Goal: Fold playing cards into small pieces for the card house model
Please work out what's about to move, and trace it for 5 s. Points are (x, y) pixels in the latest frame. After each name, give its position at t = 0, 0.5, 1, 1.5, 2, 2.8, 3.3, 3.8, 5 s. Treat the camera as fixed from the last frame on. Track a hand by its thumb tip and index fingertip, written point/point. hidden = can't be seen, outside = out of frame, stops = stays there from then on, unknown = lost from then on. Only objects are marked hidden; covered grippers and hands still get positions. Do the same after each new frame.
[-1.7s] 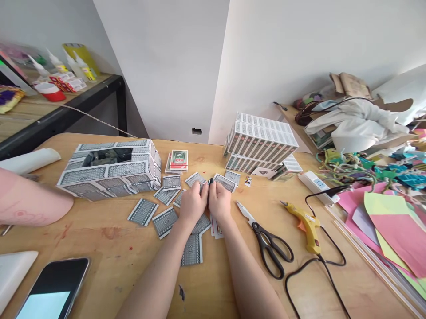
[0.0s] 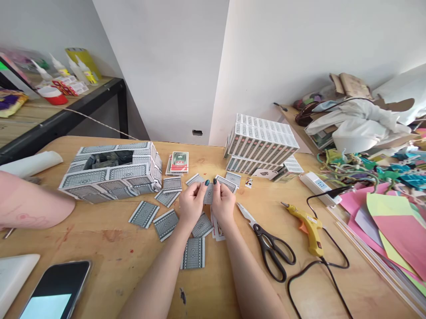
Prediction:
folded blue-backed playing card: (208, 194) (209, 192) (209, 185) (184, 189) stops
folded blue-backed playing card: hidden hidden (218, 187) (222, 183) (226, 184) stops
playing card with red and yellow text: (217, 229) (217, 229) (217, 229) (217, 229) (217, 228) (215, 206) (200, 198) (209, 199) (206, 202)
royal face playing card: (220, 232) (220, 232) (220, 232) (220, 232) (227, 230) (224, 204) (219, 198) (224, 198) (218, 200)
left hand: (205, 184)/(203, 196) (204, 186)/(203, 196) (210, 188)/(204, 205) (182, 193)/(179, 206) (215, 230)/(217, 209) (205, 213)/(212, 192) (203, 208)/(190, 187) (200, 209)/(199, 193) (199, 202)/(201, 193)
right hand: (217, 184)/(218, 199) (215, 185)/(213, 197) (222, 180)/(221, 195) (225, 183)/(220, 185) (225, 226)/(218, 204) (227, 192)/(228, 196) (224, 196)/(222, 194) (216, 198)/(214, 193) (210, 202)/(208, 200)

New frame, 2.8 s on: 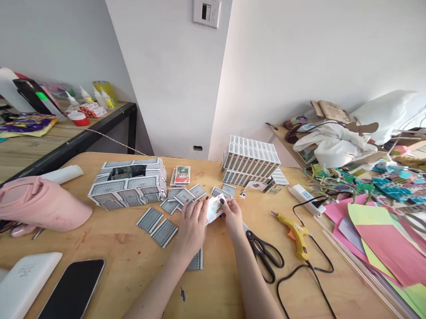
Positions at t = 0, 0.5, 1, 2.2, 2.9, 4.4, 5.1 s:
playing card with red and yellow text: (212, 210) (200, 203) (208, 206) (205, 208) stops
left hand: (204, 218)/(211, 200) (202, 214)/(192, 195) (200, 214)/(199, 201) (199, 208)/(201, 202) (200, 209)/(203, 204) (200, 210)/(203, 205) (197, 210)/(202, 207)
right hand: (223, 200)/(224, 204) (220, 203)/(219, 202) (213, 205)/(212, 202) (208, 209)/(207, 208) (212, 208)/(207, 208) stops

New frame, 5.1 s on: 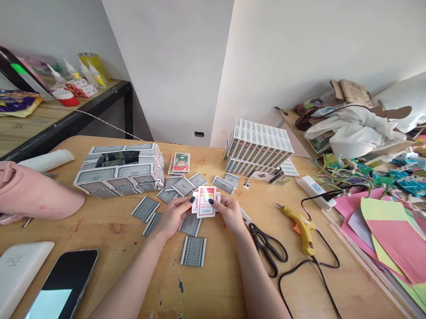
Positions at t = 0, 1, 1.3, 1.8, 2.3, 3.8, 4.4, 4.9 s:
left hand: (195, 201)/(201, 199) (204, 203)/(204, 199) (204, 200)/(202, 203) (194, 197)/(192, 208) (200, 204)/(192, 215) (200, 207)/(201, 209) (202, 209)/(201, 211) (201, 210)/(203, 208)
right hand: (212, 201)/(208, 202) (211, 201)/(210, 206) (211, 202)/(211, 207) (205, 205)/(204, 207) (211, 200)/(209, 203) (211, 201)/(208, 196) (213, 200)/(212, 194) (213, 200)/(210, 197)

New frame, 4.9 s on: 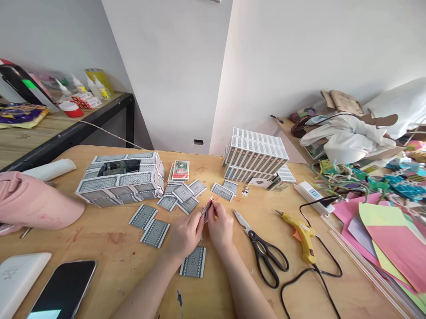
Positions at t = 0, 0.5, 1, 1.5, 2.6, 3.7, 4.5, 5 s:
playing card with red and yellow text: (207, 210) (208, 210) (210, 210) (204, 207) (199, 205) (202, 209) (187, 215) (203, 211)
left hand: (201, 218)/(202, 216) (202, 219)/(205, 214) (205, 222)/(211, 213) (199, 217)/(201, 210) (196, 214)/(198, 217) (197, 214)/(198, 220) (196, 205)/(196, 204) (197, 212)/(199, 210)
right hand: (213, 207)/(209, 204) (214, 206)/(210, 201) (215, 206)/(212, 205) (212, 207)/(206, 201) (209, 210)/(205, 207) (210, 206)/(208, 210) (196, 216)/(193, 226) (210, 209)/(205, 209)

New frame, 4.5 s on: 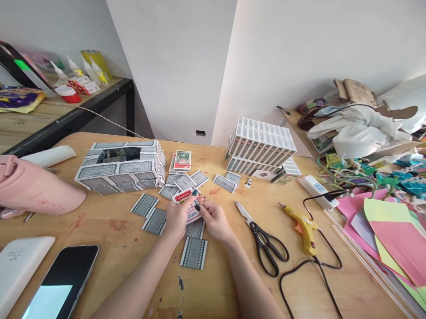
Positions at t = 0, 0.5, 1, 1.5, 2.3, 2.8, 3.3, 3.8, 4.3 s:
playing card with red and yellow text: (188, 205) (205, 201) (205, 202) (206, 204) (205, 204) (205, 199) (204, 193) (204, 200) (204, 199)
left hand: (198, 195)/(197, 195) (199, 202)/(201, 200) (197, 203)/(202, 197) (194, 204)/(201, 199) (198, 205)/(203, 201) (197, 202)/(198, 186) (195, 196)/(195, 194) (196, 203)/(201, 200) (198, 203)/(202, 196)
right hand: (198, 206)/(194, 216) (212, 200)/(207, 200) (211, 205)/(205, 199) (213, 208)/(205, 200) (213, 207)/(205, 201) (217, 200)/(210, 195) (210, 198)/(209, 203) (210, 201)/(211, 188) (210, 201)/(205, 197)

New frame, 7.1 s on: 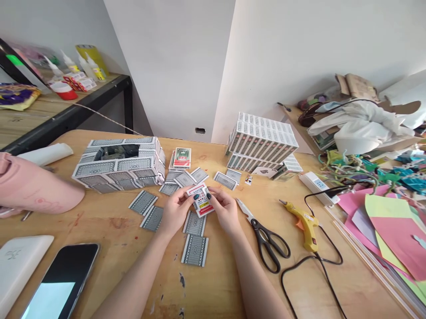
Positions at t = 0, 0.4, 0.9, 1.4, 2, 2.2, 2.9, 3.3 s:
left hand: (196, 195)/(195, 188) (194, 196)/(193, 188) (194, 197)/(194, 185) (195, 197)/(195, 183) (206, 209)/(198, 182) (207, 212)/(198, 183) (206, 210)/(197, 184) (195, 197)/(194, 188)
right hand: (210, 197)/(207, 191) (210, 197)/(210, 185) stops

